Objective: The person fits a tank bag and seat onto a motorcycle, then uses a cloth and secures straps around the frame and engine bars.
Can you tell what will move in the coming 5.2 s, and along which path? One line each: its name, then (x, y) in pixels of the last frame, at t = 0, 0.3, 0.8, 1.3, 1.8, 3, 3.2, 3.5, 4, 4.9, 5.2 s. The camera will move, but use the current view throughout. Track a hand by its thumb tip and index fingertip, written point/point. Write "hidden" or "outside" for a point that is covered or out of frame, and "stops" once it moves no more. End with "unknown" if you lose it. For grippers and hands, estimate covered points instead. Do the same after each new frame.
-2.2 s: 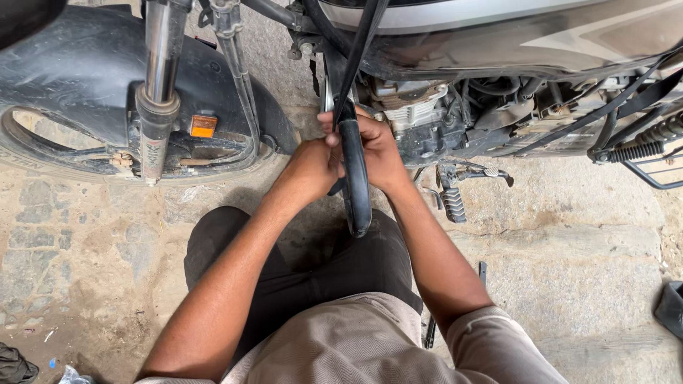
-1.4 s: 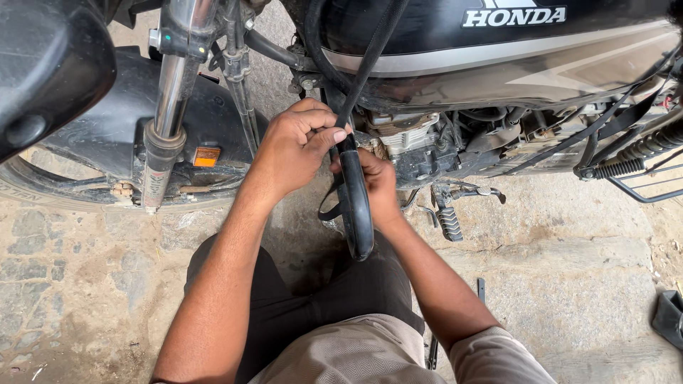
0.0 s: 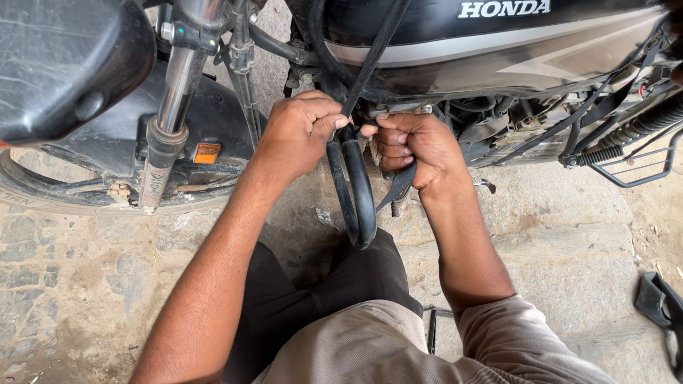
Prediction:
black tank bag strap: (357, 91) (353, 102) (358, 101) (363, 99) (359, 103) (336, 136) (356, 133) (370, 103) (362, 86) (356, 94) (364, 88)
left hand: (341, 115)/(344, 111) (329, 120)/(329, 133) (324, 132)/(329, 126) (336, 134)/(338, 130) (339, 133)/(337, 132) (326, 116)/(325, 122) (334, 120)/(334, 122) (364, 131)/(357, 144) (345, 176)/(352, 175) (345, 74)/(336, 67) (336, 121)/(345, 104)
right hand: (383, 114)/(373, 128) (389, 102)/(370, 117) (292, 140)/(300, 136) (383, 238)/(375, 243) (351, 141)/(345, 139) (384, 131)/(377, 133) (371, 133)/(364, 125) (364, 140)/(355, 119) (394, 106)/(398, 128) (361, 104)/(362, 107) (364, 101)/(363, 105)

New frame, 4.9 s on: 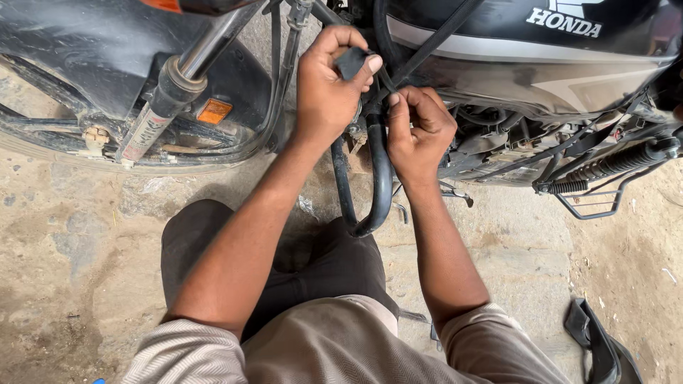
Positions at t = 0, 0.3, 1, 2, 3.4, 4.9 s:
black tank bag strap: (393, 82) (399, 79) (403, 80) (477, 43) (410, 71) (398, 87)
left hand: (388, 59)/(382, 50) (362, 106)/(375, 90) (373, 104)/(371, 101) (359, 131)/(362, 125) (387, 119)/(383, 101) (325, 155)/(311, 125)
right hand: (395, 93)/(394, 96) (398, 90)/(395, 95) (394, 94)/(390, 99) (379, 146)/(387, 126) (394, 106)/(395, 100) (353, 198)/(381, 158)

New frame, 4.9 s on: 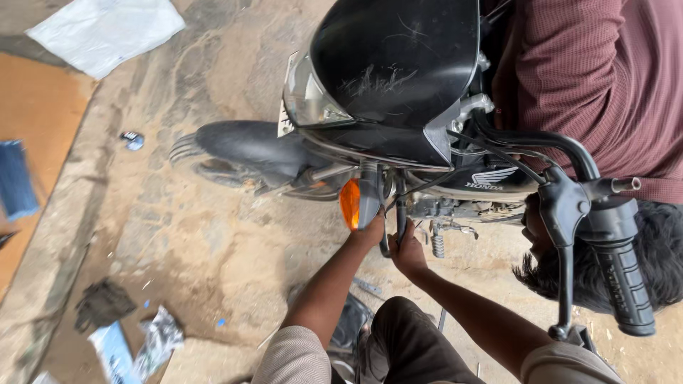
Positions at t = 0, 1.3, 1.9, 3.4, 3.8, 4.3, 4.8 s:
black tank bag strap: hidden hidden hidden (391, 134) (392, 108) (401, 111) (389, 99)
left hand: (377, 218)/(371, 201) outside outside (397, 107)/(412, 118) (393, 141)/(399, 142) (404, 77)/(424, 68) (418, 95)/(414, 105)
right hand: (389, 240)/(407, 219) (235, 214)/(238, 214) (221, 60)/(216, 76) (370, 111)/(371, 125) (362, 93)/(364, 100) (377, 95)/(378, 99) (353, 91)/(356, 92)

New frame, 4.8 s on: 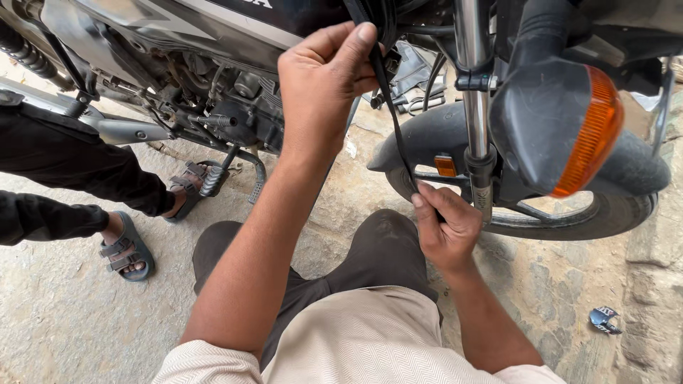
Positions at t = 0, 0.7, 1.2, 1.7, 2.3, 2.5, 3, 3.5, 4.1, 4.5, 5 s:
black tank bag strap: (391, 107) (366, 73) (356, 85) (345, 77) (340, 52) (347, 80) (349, 65) (344, 67) (342, 65) (356, 75) (347, 80)
left hand: (365, 28)/(372, 24) (383, 125)/(382, 121) (364, 148)/(367, 143) (305, 113)/(290, 91) (347, 77)/(354, 83) (382, 135)/(378, 130) (277, 105)/(278, 92) (301, 76)/(312, 86) (332, 75)/(345, 90) (291, 82)/(300, 89) (340, 120)/(352, 116)
right hand: (417, 198)/(419, 185) (371, 95)/(357, 93) (362, 110)/(351, 118) (313, 96)/(302, 100) (351, 130)/(344, 140) (396, 105)/(379, 113) (316, 103)/(316, 113) (324, 118)/(322, 112) (332, 84)/(343, 101) (408, 99)/(394, 124) (353, 144)/(344, 147)

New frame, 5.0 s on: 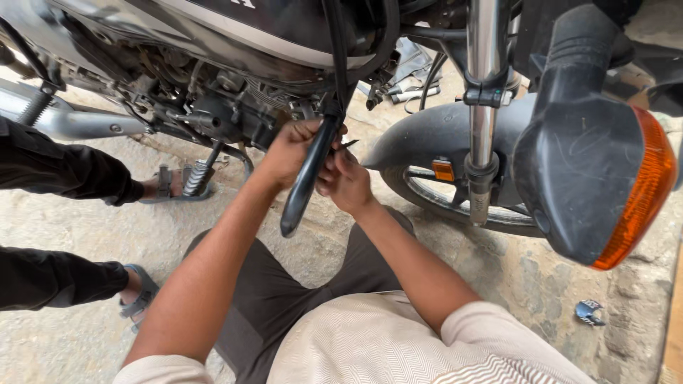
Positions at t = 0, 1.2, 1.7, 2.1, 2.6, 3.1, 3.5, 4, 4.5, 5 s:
black tank bag strap: (340, 85) (336, 60) (334, 66) (335, 67) (341, 81) (329, 62) (329, 66) (329, 61) stops
left hand: (333, 129)/(346, 124) (326, 112)/(325, 105) (321, 98)/(320, 92) (319, 103)/(321, 91) (307, 106)/(319, 89) (327, 106)/(327, 101) (325, 119)/(327, 105) (341, 126)/(344, 115) (331, 123)/(335, 115) (324, 95)/(325, 107)
right hand: (347, 152)/(337, 155) (334, 94)/(332, 85) (345, 117)/(337, 100) (333, 104)/(333, 100) (354, 134)/(357, 132) (374, 123)/(372, 149) (351, 153)/(345, 161) (378, 102)/(371, 101) (342, 118)/(341, 108) (344, 99)/(339, 83)

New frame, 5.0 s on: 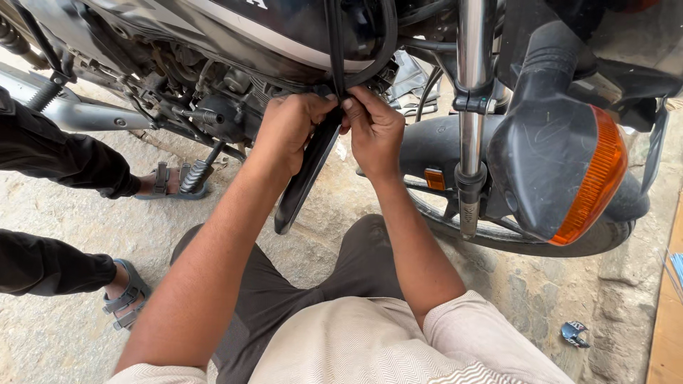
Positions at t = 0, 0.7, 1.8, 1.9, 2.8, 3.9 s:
left hand: (327, 95)/(328, 106) (331, 116)/(333, 107) (331, 109)/(331, 120) (331, 106)/(333, 115) (331, 107)/(341, 99) (308, 183)/(309, 138)
right hand: (345, 100)/(342, 86) (346, 110)/(340, 111) (338, 126)/(343, 119) (338, 121)/(344, 115) (341, 138)/(350, 127) (439, 361)/(451, 333)

